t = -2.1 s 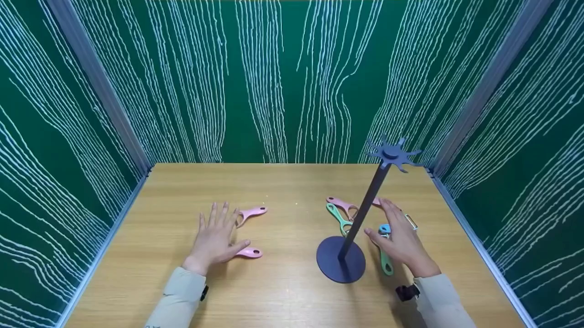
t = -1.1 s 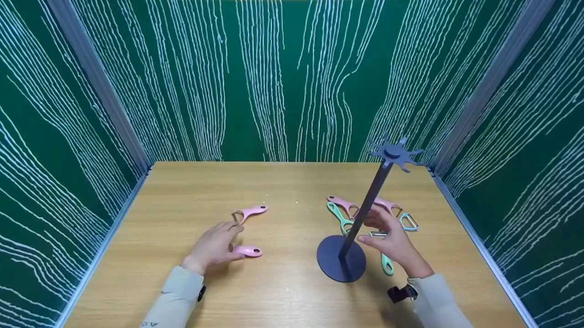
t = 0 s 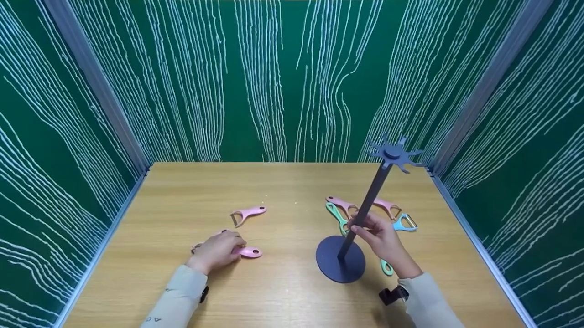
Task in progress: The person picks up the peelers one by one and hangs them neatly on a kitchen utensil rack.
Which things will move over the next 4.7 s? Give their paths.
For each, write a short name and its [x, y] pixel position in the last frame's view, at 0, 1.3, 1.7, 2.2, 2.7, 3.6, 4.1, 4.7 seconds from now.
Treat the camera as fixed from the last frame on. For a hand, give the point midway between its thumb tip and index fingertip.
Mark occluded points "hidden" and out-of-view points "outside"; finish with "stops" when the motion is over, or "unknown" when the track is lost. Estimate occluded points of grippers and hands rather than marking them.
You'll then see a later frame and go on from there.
pink peeler: [245, 251] [252, 213] [259, 198] [268, 186] [279, 178] [306, 169] [328, 167] [349, 166]
left hand: [255, 248] [266, 214] [274, 202] [282, 189] [292, 182] [321, 174] [340, 173] [360, 172]

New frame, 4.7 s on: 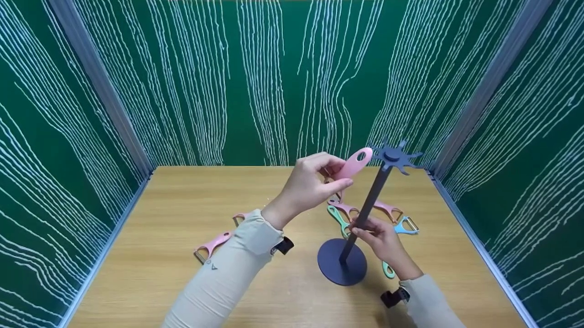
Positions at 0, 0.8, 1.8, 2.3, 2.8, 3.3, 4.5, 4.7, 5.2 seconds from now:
pink peeler: [349, 169] [358, 171] [365, 177] stops
left hand: [360, 174] [369, 177] [344, 179] [317, 184] [294, 189] [275, 198] [241, 222] [238, 225] [232, 235]

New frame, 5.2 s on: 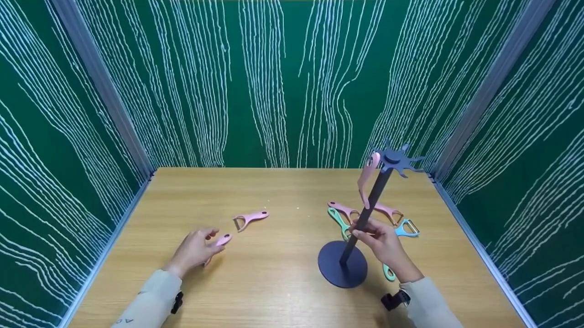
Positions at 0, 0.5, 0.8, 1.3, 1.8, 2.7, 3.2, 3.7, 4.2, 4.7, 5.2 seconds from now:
pink peeler: [218, 243] [216, 244] [217, 244] [217, 242] [219, 230] [234, 207] [245, 201] [257, 193] [266, 187] [282, 179] [292, 174]
left hand: [233, 236] [231, 244] [229, 246] [226, 243] [230, 231] [248, 210] [259, 203] [271, 196] [280, 189] [294, 183] [305, 177]

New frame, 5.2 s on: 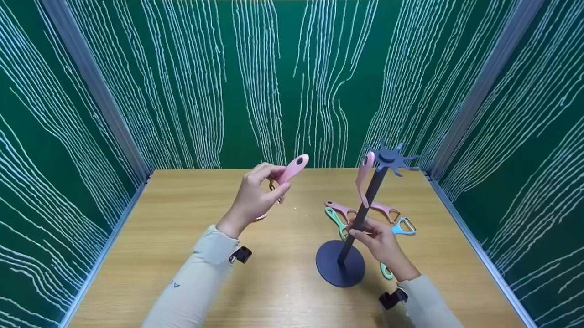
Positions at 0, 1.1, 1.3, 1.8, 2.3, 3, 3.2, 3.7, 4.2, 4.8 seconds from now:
pink peeler: [287, 174] [324, 158] [331, 156] [342, 152] [349, 154] [354, 160] [360, 167] stops
left hand: [302, 177] [335, 162] [341, 161] [350, 158] [357, 159] [360, 165] [357, 166] [330, 171] [306, 177] [289, 189]

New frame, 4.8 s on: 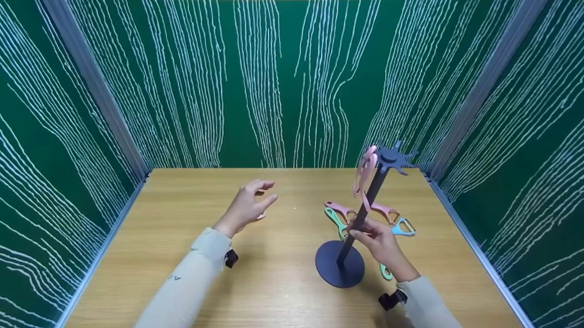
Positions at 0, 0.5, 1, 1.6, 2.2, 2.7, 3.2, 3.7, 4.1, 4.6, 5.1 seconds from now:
pink peeler: [260, 217] [260, 217] [260, 217] [260, 217] [253, 220] [252, 227] [256, 232] [259, 226] [255, 224] [260, 223] [277, 214]
left hand: [289, 189] [281, 196] [277, 203] [266, 211] [261, 219] [260, 226] [267, 228] [275, 214] [277, 209] [282, 206] [289, 203]

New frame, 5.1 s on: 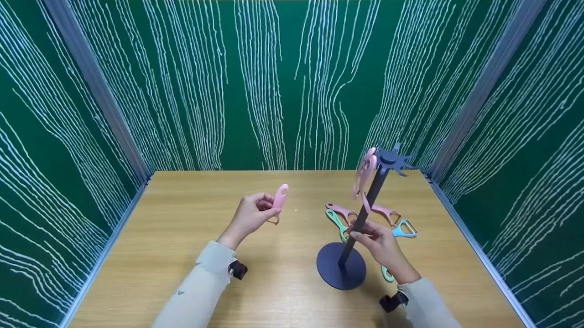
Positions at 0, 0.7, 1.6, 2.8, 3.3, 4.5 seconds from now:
pink peeler: [278, 201] [297, 197] [333, 189] [370, 191] stops
left hand: [291, 205] [309, 201] [345, 196] [378, 193] [378, 194] [346, 204]
right hand: [363, 227] [362, 227] [362, 227] [362, 228] [362, 228] [376, 222]

